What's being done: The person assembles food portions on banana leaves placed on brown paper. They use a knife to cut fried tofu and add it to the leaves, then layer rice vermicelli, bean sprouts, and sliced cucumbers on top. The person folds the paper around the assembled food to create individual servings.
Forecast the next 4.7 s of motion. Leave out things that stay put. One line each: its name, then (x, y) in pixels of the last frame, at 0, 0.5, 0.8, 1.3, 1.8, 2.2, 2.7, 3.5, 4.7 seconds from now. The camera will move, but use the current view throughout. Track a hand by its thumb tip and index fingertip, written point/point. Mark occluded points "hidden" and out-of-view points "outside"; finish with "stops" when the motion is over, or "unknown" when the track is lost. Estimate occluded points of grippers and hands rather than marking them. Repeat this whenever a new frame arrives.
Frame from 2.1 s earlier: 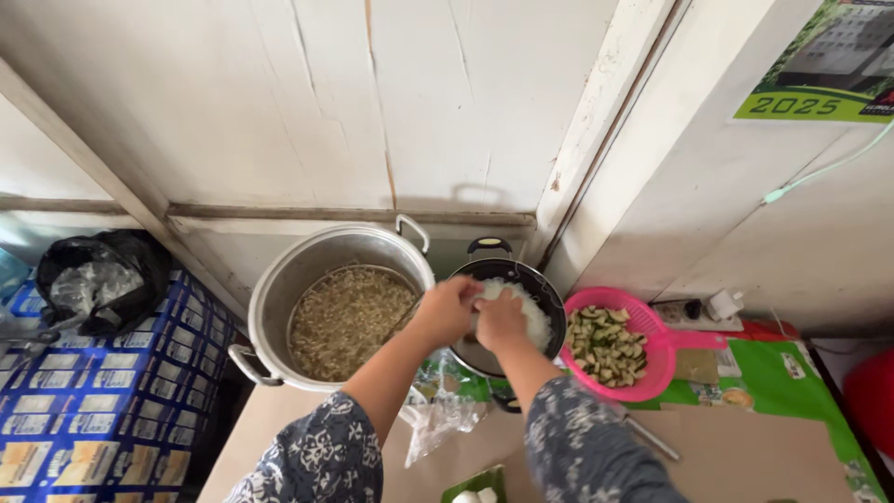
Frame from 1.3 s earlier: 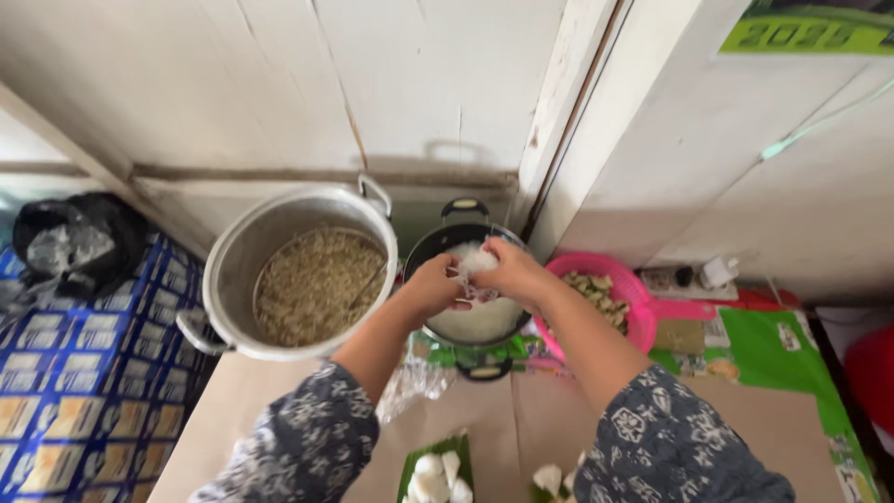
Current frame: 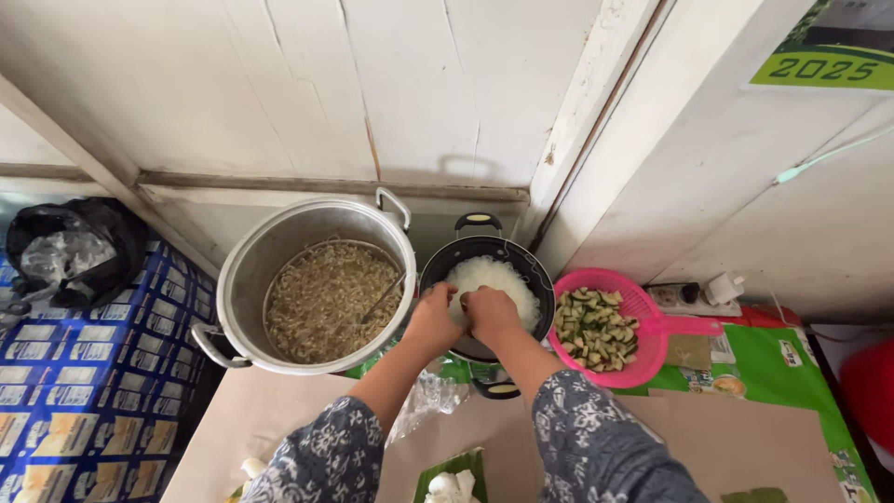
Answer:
handful of white rice vermicelli: hidden hidden hidden (499, 277) (491, 295) (556, 288) (485, 348) outside outside
left hand: (462, 325)/(455, 289) (470, 338)/(459, 285) (467, 343)/(466, 301) (483, 341)/(461, 280) (475, 316)/(469, 308) (462, 297)/(455, 292) (467, 292)/(452, 256) outside/(255, 484) (266, 497)/(283, 468)
right hand: (473, 329)/(468, 313) (476, 308)/(467, 297) (490, 310)/(480, 297) (508, 282)/(499, 267) (479, 312)/(487, 279) (545, 293)/(538, 269) (468, 370)/(465, 312) (290, 499)/(281, 472) (264, 483)/(276, 471)

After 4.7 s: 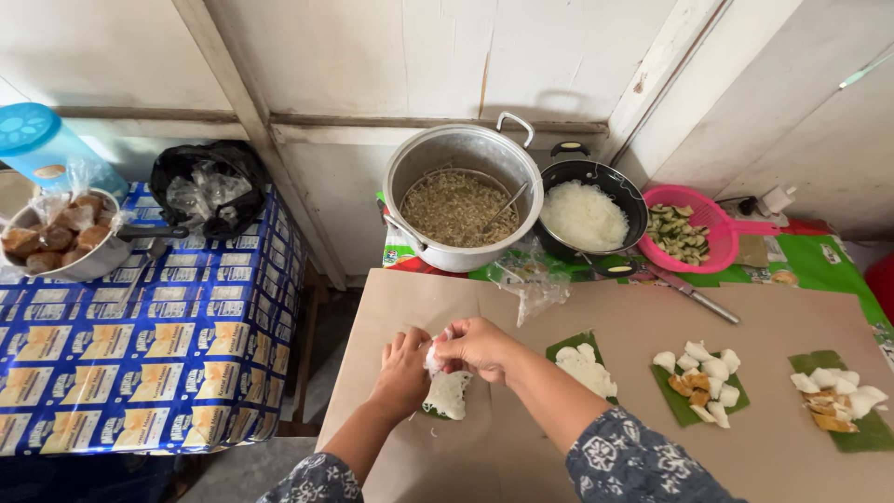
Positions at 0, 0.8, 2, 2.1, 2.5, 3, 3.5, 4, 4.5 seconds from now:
handful of white rice vermicelli: (446, 387) (431, 357) stops
handful of white rice vermicelli: hidden hidden (663, 160) (679, 148) (682, 148) (686, 147) (756, 100) outside (747, 347)
left hand: (428, 369)/(438, 347) (477, 371)/(470, 316) (588, 248)/(561, 198) (584, 250)/(558, 203) (576, 251)/(562, 200) (566, 225)/(560, 219) (579, 250)/(542, 208) (557, 238)/(547, 217) (674, 306)/(670, 275)
right hand: (435, 351)/(440, 344) (585, 388)/(577, 375) (577, 216)/(566, 205) (584, 208)/(572, 196) (567, 239)/(557, 224) (589, 214)/(584, 206) (626, 167)/(614, 150) (691, 127)/(670, 116) (682, 387)/(679, 357)

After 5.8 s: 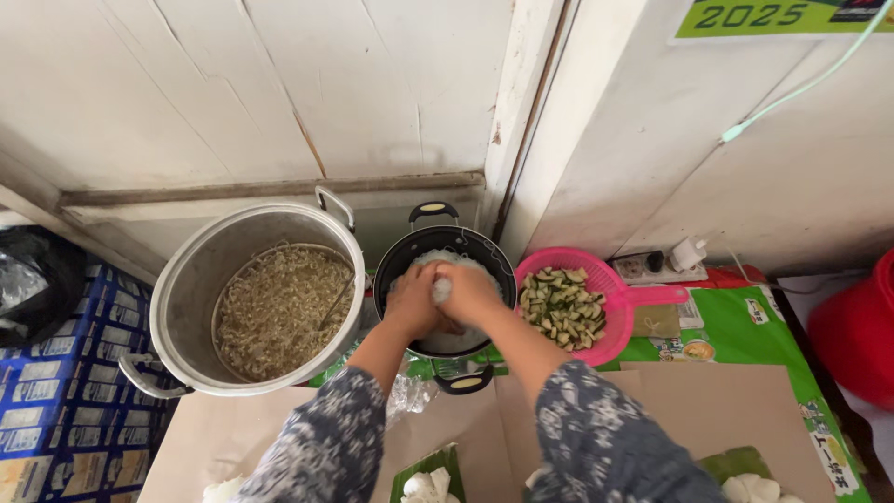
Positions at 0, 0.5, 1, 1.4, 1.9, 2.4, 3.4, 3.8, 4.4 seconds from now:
handful of white rice vermicelli: (441, 288) (456, 301) (483, 270) (467, 271) (447, 272) (444, 272) outside outside outside
left hand: (449, 335)/(444, 274) (442, 314)/(452, 288) (462, 320)/(441, 274) (437, 324)/(443, 281) (439, 298)/(437, 284) (451, 284)/(453, 280) (720, 500)/(720, 455) outside/(726, 472) outside/(741, 475)
right hand: (439, 310)/(437, 281) (459, 310)/(454, 296) (496, 266)/(493, 239) (459, 310)/(449, 285) (459, 269)/(461, 245) (447, 269)/(459, 230) outside/(743, 467) outside/(766, 502) outside

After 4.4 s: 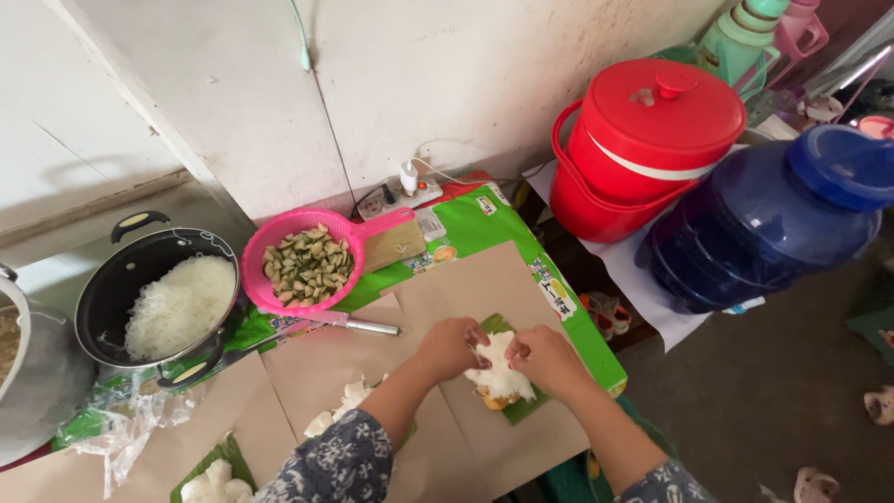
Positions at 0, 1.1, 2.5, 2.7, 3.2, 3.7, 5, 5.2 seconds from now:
handful of white rice vermicelli: (500, 369) hidden (514, 355) stops
left hand: (488, 369)/(482, 345) outside outside outside outside outside outside outside
right hand: (514, 364)/(515, 357) (33, 389)/(19, 368) (18, 385)/(9, 362) (27, 388)/(14, 367) outside outside outside outside

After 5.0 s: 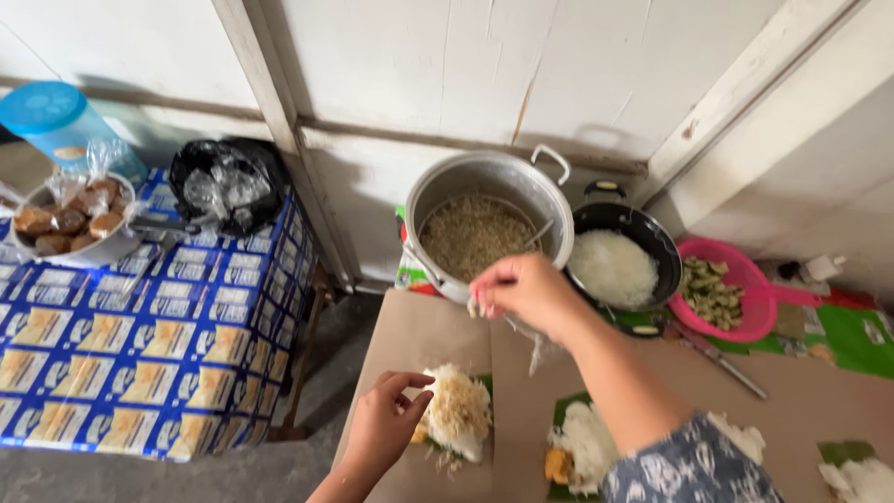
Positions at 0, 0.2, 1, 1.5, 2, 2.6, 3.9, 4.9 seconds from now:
handful of bean sprouts: hidden hidden (492, 187) (507, 192) (506, 246) (582, 418) (609, 459) hidden
left hand: (430, 396)/(430, 381) (418, 375)/(422, 358) (416, 250)/(423, 236) (434, 303)/(443, 291) (437, 346)/(444, 335) (556, 448)/(544, 399) (577, 452)/(571, 432) (378, 372)/(383, 362)
right hand: (487, 295)/(479, 290) (460, 241)/(457, 220) (499, 215)/(502, 176) (504, 226)/(510, 193) (500, 257)/(501, 231) (577, 427)/(572, 402) (609, 426)/(602, 418) (472, 252)/(460, 232)

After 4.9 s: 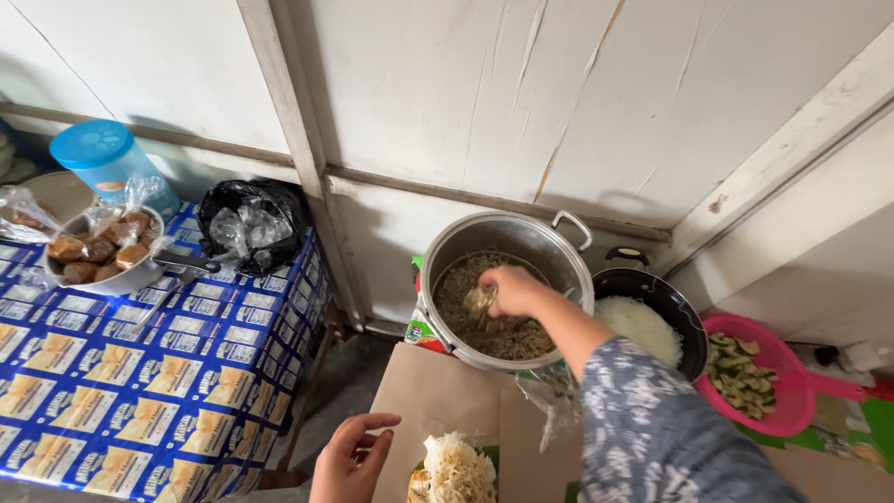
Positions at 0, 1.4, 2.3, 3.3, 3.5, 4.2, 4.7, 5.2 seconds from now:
handful of bean sprouts: (479, 302) (765, 465) outside hidden hidden hidden hidden outside
handful of bean sprouts: hidden hidden hidden hidden hidden (501, 293) (546, 306) outside
left hand: (388, 435)/(394, 424) (620, 493)/(626, 480) outside (445, 333)/(454, 288) (452, 325)/(462, 286) (487, 347)/(496, 333) (540, 379)/(539, 358) outside
right hand: (492, 312)/(481, 291) (744, 474)/(729, 440) outside (460, 290)/(460, 265) (460, 284)/(455, 274) (499, 295)/(496, 283) (544, 313)/(544, 292) outside

